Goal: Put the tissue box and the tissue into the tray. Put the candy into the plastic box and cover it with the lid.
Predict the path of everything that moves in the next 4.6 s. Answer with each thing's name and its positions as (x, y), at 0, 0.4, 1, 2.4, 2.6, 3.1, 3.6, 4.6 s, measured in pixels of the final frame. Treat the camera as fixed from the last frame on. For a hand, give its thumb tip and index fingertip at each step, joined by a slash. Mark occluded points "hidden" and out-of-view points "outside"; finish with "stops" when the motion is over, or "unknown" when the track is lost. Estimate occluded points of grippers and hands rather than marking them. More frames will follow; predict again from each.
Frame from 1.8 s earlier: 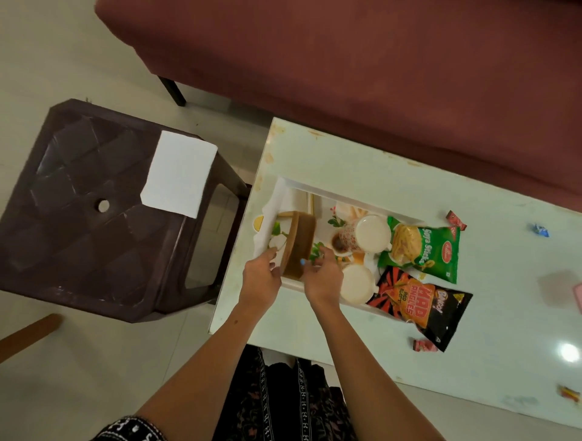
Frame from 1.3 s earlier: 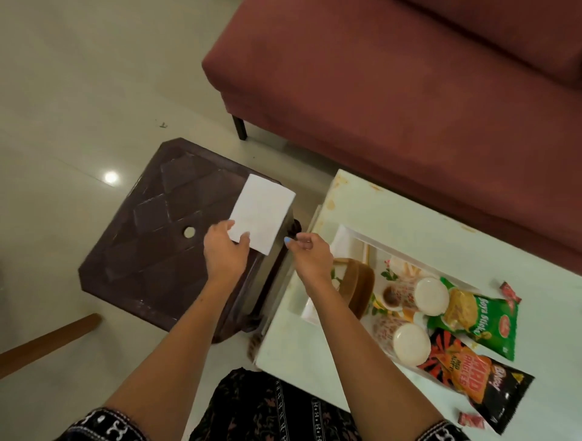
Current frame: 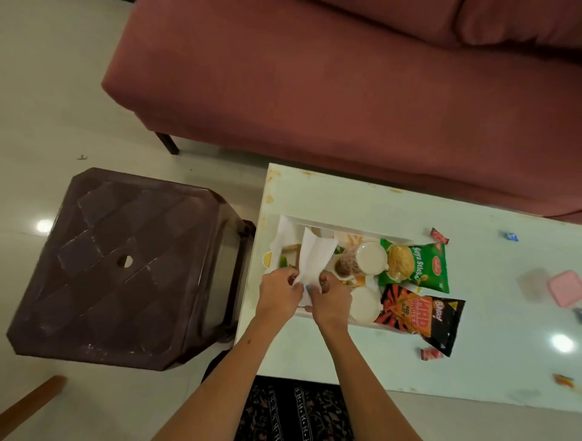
white paper tissue: (314, 257) (313, 273) (309, 277) (421, 303) stops
white serving tray with mugs and snacks: (344, 273) (344, 273) (344, 273) (350, 279) (347, 278) (346, 278) (378, 284) (445, 294)
left hand: (301, 280)/(300, 275) (307, 298)/(308, 287) (299, 309)/(294, 295) (267, 263)/(255, 257) (272, 261)/(261, 257) (274, 263)/(267, 257) (300, 270)/(295, 262) (379, 285)/(368, 277)
right hand: (313, 287)/(313, 282) (319, 308)/(316, 287) (316, 313)/(318, 296) (437, 301)/(431, 301) (427, 296)/(419, 300) (426, 293)/(424, 298) (464, 303)/(464, 308) (517, 311)/(512, 309)

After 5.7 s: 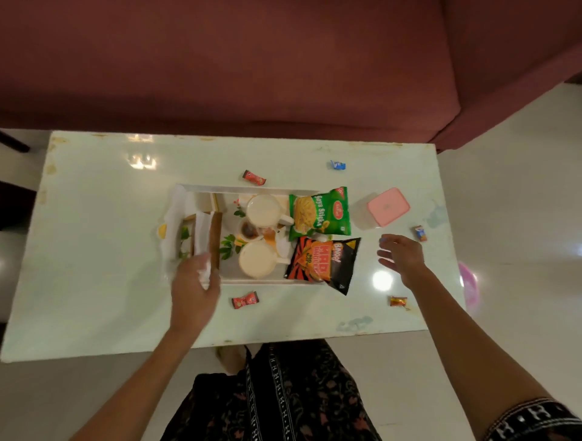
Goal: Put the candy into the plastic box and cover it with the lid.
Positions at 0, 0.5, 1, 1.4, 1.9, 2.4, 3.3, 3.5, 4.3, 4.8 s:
pink plastic lid: (388, 206) (385, 206) (386, 211) (386, 262) (387, 267) (393, 213) stops
clear plastic box: (376, 214) (378, 235) (379, 256) (379, 272) (375, 271) (364, 271) (361, 253) (361, 253) (361, 253) (368, 253)
red wrapped candy: (245, 300) (245, 300) (245, 300) (245, 300) (245, 300) (245, 300) (245, 300) (252, 303) (376, 256) (367, 255)
gold wrapped candy: (397, 301) (397, 301) (397, 301) (397, 301) (397, 301) (397, 301) (393, 301) (390, 302) (383, 259) (383, 253)
left hand: (214, 273)/(210, 255) (397, 325)/(397, 304) (380, 289)/(382, 283) (374, 262)/(367, 264) (371, 261)/(371, 266) (355, 262)/(366, 274) (271, 321)/(256, 315) (255, 313)/(246, 299) (380, 262)/(378, 260) (369, 263)/(358, 244)
right hand: (381, 243)/(379, 241) (373, 224)/(393, 207) (368, 227)/(382, 211) (384, 274)/(391, 254) (390, 272)/(386, 263) (387, 218)/(412, 209) (394, 301)/(398, 286) (384, 307)/(387, 299) (392, 259)/(386, 249) (414, 240)/(412, 227)

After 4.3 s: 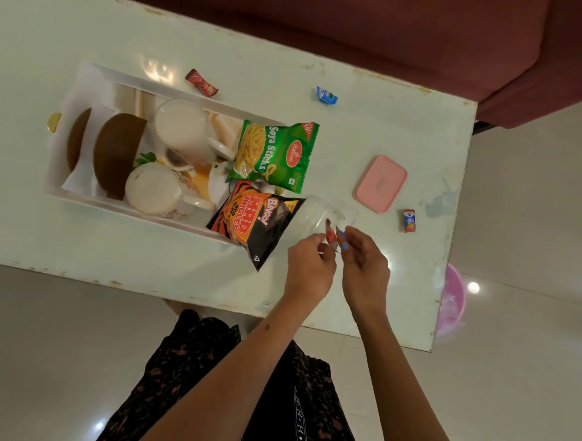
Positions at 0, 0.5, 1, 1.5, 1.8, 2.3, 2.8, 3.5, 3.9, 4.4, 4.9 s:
clear plastic box: (326, 222) (332, 226) (330, 229) (329, 233) (329, 238) stops
red wrapped candy: (202, 83) (202, 83) (202, 83) (202, 83) (202, 83) (202, 83) (212, 87) (269, 24) (358, 233) (332, 229) (335, 233)
blue and orange wrapped candy: (409, 220) (404, 222) (346, 313) (331, 244) stops
blue wrapped candy: (326, 95) (326, 95) (326, 95) (326, 95) (326, 95) (322, 92) (324, 117) (326, 155) (369, 214) (335, 251) (335, 251)
left hand: (329, 241)/(332, 238) (318, 238)/(312, 209) (308, 244)/(305, 223) (311, 258)/(304, 238) (322, 277)/(310, 261) (257, 140)/(264, 132) (202, 79)/(208, 65) (276, 48)/(260, 46) (364, 249)/(356, 246) (329, 254)/(327, 233) (309, 257)/(302, 227)
right hand: (349, 243)/(346, 226) (398, 227)/(403, 209) (339, 310)/(341, 298) (337, 245)/(346, 234) (354, 202)/(356, 193) (316, 129)/(306, 91) (328, 161)/(318, 138) (328, 158)/(320, 149) (367, 201)/(368, 205) (372, 203)/(384, 198) (353, 198)/(400, 182)

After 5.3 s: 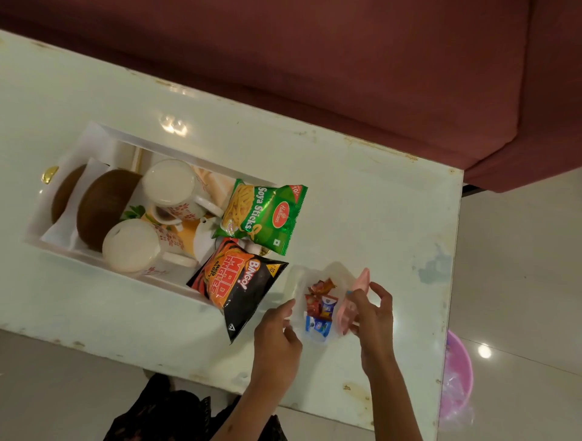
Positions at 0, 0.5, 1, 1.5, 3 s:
pink plastic lid: (355, 299) (361, 300) (338, 301) (325, 323) (322, 323)
clear plastic box: (322, 306) (330, 305) (309, 313) (319, 335) (317, 334)
left hand: (287, 328)/(293, 296) (307, 322)/(303, 295) (310, 322)/(317, 309) (321, 358)/(307, 278) (302, 370)/(288, 316)
right hand: (346, 293)/(367, 284) (337, 301)/(382, 285) (309, 315)/(356, 288) (319, 356)/(348, 287) (341, 340)/(340, 324)

